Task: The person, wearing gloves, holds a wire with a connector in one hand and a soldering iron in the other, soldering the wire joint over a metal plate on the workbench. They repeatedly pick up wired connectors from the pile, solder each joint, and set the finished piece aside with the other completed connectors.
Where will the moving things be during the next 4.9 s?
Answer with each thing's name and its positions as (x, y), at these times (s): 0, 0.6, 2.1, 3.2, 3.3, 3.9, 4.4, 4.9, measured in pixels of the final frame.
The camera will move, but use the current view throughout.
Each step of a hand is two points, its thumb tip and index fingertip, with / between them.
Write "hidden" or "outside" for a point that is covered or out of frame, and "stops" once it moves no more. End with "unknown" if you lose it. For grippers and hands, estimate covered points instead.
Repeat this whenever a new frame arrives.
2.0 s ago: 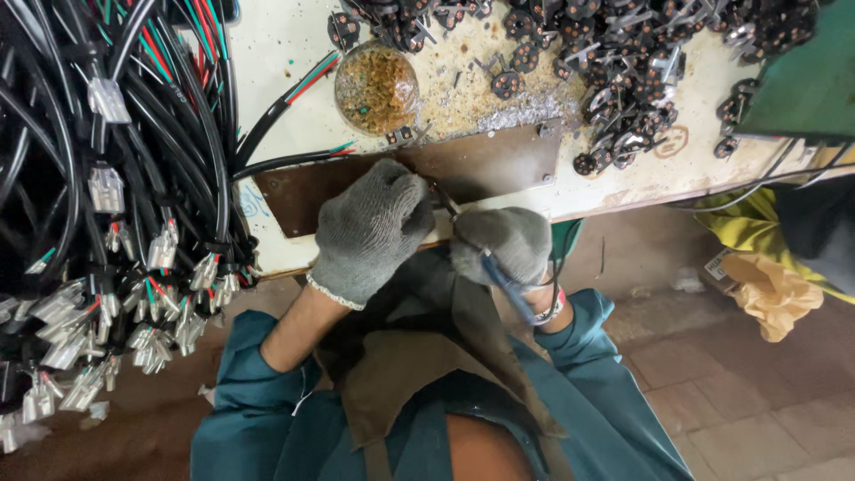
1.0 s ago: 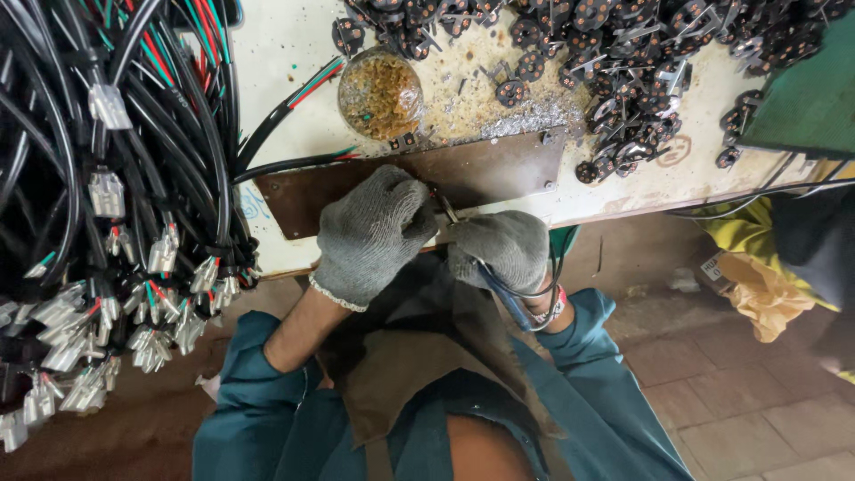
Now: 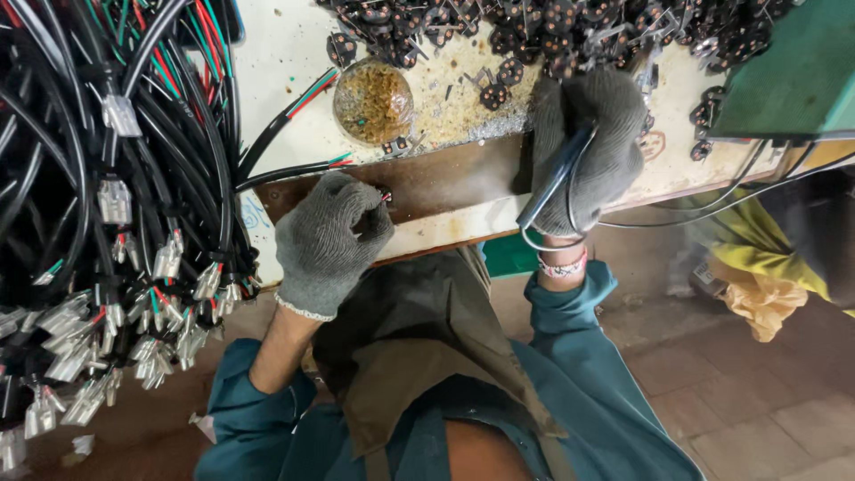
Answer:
blue-handled soldering iron: (566, 163) (486, 244) (507, 229) (483, 282) (508, 263) (500, 250) (480, 270) (509, 249)
black cable with red and green wires: (374, 207) (375, 204) (392, 242) hidden hidden hidden hidden hidden
black cable with red and green wires: hidden hidden hidden (415, 243) (415, 249) (396, 232) (394, 237) (422, 251)
round black connector disc: (385, 196) (385, 194) (433, 231) hidden hidden hidden hidden hidden
left hand: (382, 210)/(375, 203) (380, 206)/(374, 202) (370, 254)/(367, 225) (379, 256)/(394, 226) (407, 251)/(425, 241) (394, 244)/(390, 233) (395, 248)/(394, 232) (416, 259)/(413, 246)
right hand: (551, 93)/(589, 84) (460, 209)/(465, 197) (461, 193)/(488, 181) (463, 233)/(465, 219) (489, 221)/(491, 204) (470, 217)/(467, 209) (421, 267)/(462, 230) (430, 247)/(446, 227)

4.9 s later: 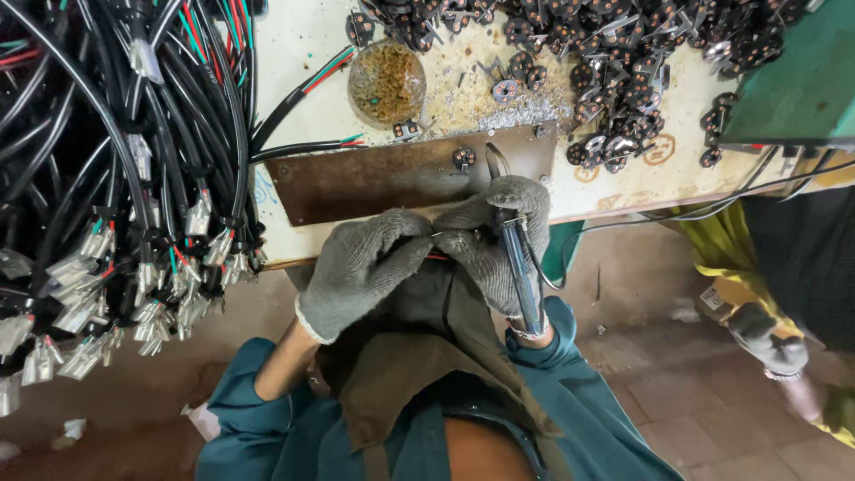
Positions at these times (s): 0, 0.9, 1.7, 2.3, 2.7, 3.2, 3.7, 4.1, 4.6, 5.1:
blue-handled soldering iron: (514, 243) (505, 232) (503, 264) (490, 267) (493, 261) (489, 269) (487, 266) (578, 266) (522, 247) (470, 268)
black cable with red and green wires: (427, 240) (374, 138) (416, 194) (421, 197) (420, 191) (424, 193) (422, 193) (411, 197) (414, 199) (408, 195)
round black connector disc: (464, 158) (460, 167) (427, 175) (427, 175) (427, 175) (427, 175) (427, 175) (420, 184) (424, 188) (419, 182)
left hand: (421, 247)/(419, 235) (391, 146)/(374, 136) (419, 198)/(412, 187) (428, 206)/(418, 192) (427, 192)/(417, 187) (426, 213)/(416, 192) (428, 217)/(415, 191) (415, 200)/(406, 198) (418, 204)/(408, 194) (416, 190)/(401, 188)
right hand: (436, 237)/(453, 218) (465, 192)/(480, 188) (461, 237)/(481, 223) (459, 242)/(460, 231) (459, 235)/(464, 221) (457, 248)/(456, 236) (456, 248)/(459, 230) (540, 230)/(551, 221) (481, 204)/(491, 191) (441, 231)/(437, 223)

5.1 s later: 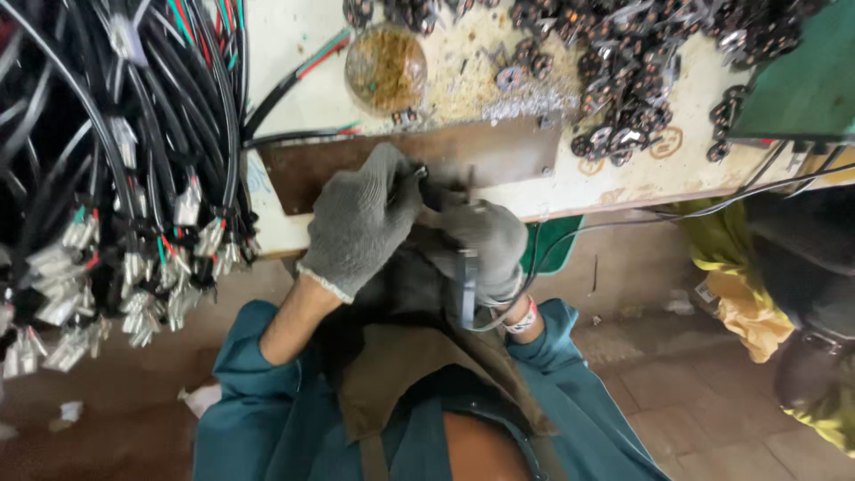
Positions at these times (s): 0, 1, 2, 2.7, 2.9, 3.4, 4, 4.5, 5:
blue-handled soldering iron: (469, 261) (505, 231) (518, 220) (478, 227) (482, 224) (481, 227) (504, 254) (494, 257) (499, 249)
black cable with red and green wires: (406, 184) (404, 200) (367, 66) (416, 204) (416, 187) (424, 184) stops
round black connector disc: (418, 171) (412, 152) (337, 17) (425, 181) (427, 174) (427, 165) (431, 172) stops
left hand: (415, 180)/(400, 177) (410, 209)/(404, 202) (363, 88)/(356, 83) (409, 218)/(407, 207) (411, 195)/(411, 180) (422, 192)/(417, 177) (420, 189)/(417, 179) (427, 197)/(421, 186) (426, 189)/(419, 181)
right hand: (439, 222)/(435, 214) (442, 218)/(460, 195) (466, 197)/(492, 178) (437, 205)/(456, 188) (441, 195)/(451, 180) (433, 204)/(455, 182) (471, 219)/(480, 189) (464, 235)/(463, 221) (463, 234)/(469, 215)

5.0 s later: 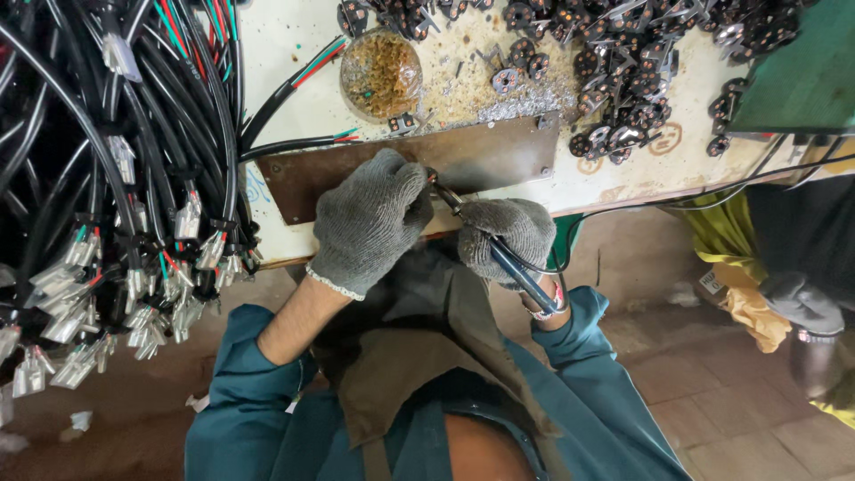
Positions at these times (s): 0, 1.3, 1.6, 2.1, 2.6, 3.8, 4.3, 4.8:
blue-handled soldering iron: (500, 250) (492, 259) (515, 259) (557, 231) (514, 225) (479, 230) (527, 215) (511, 221)
black cable with red and green wires: (422, 187) (425, 192) (424, 192) (399, 191) (401, 190) (402, 199) hidden hidden
round black connector disc: (430, 175) (431, 183) (433, 183) (408, 179) (411, 179) (435, 188) hidden hidden
left hand: (424, 193)/(417, 185) (425, 204)/(417, 189) (425, 204)/(419, 189) (402, 194)/(393, 191) (403, 192)/(392, 191) (398, 216)/(387, 189) (468, 223)/(489, 173) (96, 258)/(50, 228)
right hand: (463, 236)/(468, 216) (460, 235)/(461, 222) (478, 220)/(481, 210) (513, 155)/(530, 142) (491, 197)/(492, 180) (449, 204)/(466, 192) (489, 170)/(521, 166) (482, 182)/(503, 174)

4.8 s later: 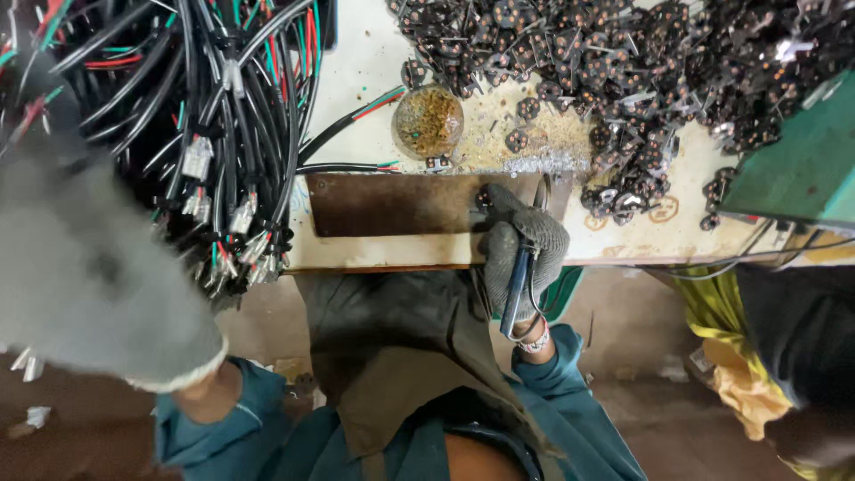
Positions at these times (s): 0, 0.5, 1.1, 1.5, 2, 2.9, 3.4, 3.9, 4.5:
blue-handled soldering iron: (522, 265) (581, 298) (515, 277) (524, 303) (515, 287) (534, 279) (521, 264) (498, 265) (510, 302)
black cable with red and green wires: (27, 123) (458, 285) (433, 247) (449, 262) (446, 259) (424, 240) (409, 196) (438, 216) (441, 219)
round black connector disc: (485, 200) (487, 200) (487, 200) (487, 200) (487, 200) (487, 200) (494, 199) (457, 209) (455, 211)
left hand: (156, 242)/(125, 211) (424, 303)/(427, 278) (429, 262)/(428, 251) (439, 271)/(438, 259) (429, 264)/(436, 255) (438, 238)/(428, 232) (425, 184)/(409, 182) (441, 225)/(436, 214) (441, 231)/(439, 214)
right hand: (500, 226)/(520, 222) (525, 246)/(528, 237) (462, 255)/(491, 236) (457, 259)/(468, 254) (448, 262)/(456, 252) (486, 228)/(505, 232) (487, 231)/(515, 218) (458, 246)/(492, 225) (479, 278)/(490, 263)

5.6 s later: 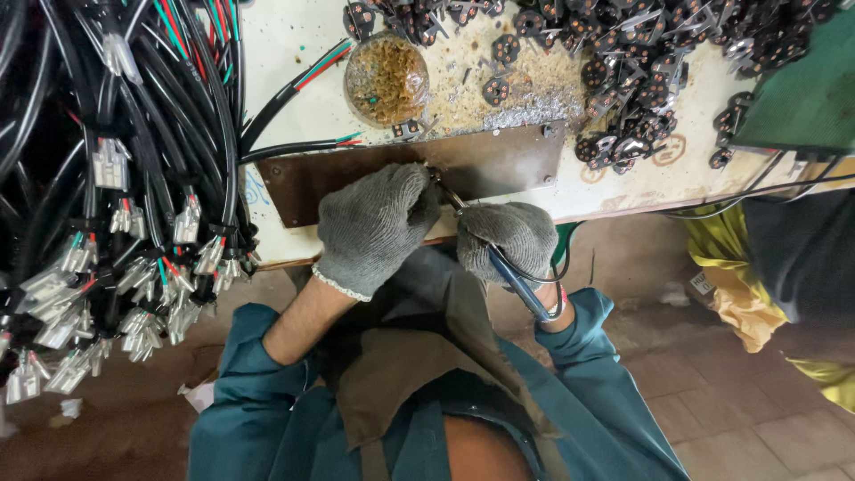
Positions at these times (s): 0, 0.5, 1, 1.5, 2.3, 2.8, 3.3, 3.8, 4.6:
blue-handled soldering iron: (498, 258) (486, 268) (544, 240) (449, 259) (520, 242) (513, 252) (515, 242) (519, 243) (485, 240)
black cable with red and green wires: (423, 186) (426, 190) (423, 190) (426, 188) (421, 210) (418, 207) (429, 207) (347, 54) (420, 192)
round black connector disc: (433, 174) (433, 174) (435, 174) (438, 173) (429, 181) (424, 182) (433, 184) (335, 38) (429, 183)
left hand: (431, 193)/(421, 178) (430, 206)/(420, 193) (429, 195)/(423, 179) (429, 188)/(417, 189) (422, 221)/(422, 209) (413, 224)/(412, 212) (432, 218)/(428, 216) (361, 79)/(353, 74) (418, 198)/(411, 188)
right hand: (465, 229)/(466, 221) (457, 245)/(458, 234) (484, 220)/(495, 207) (429, 245)/(433, 232) (451, 223)/(460, 206) (451, 225)/(455, 218) (444, 218)/(467, 201) (465, 210)/(479, 186) (447, 208)/(465, 194)

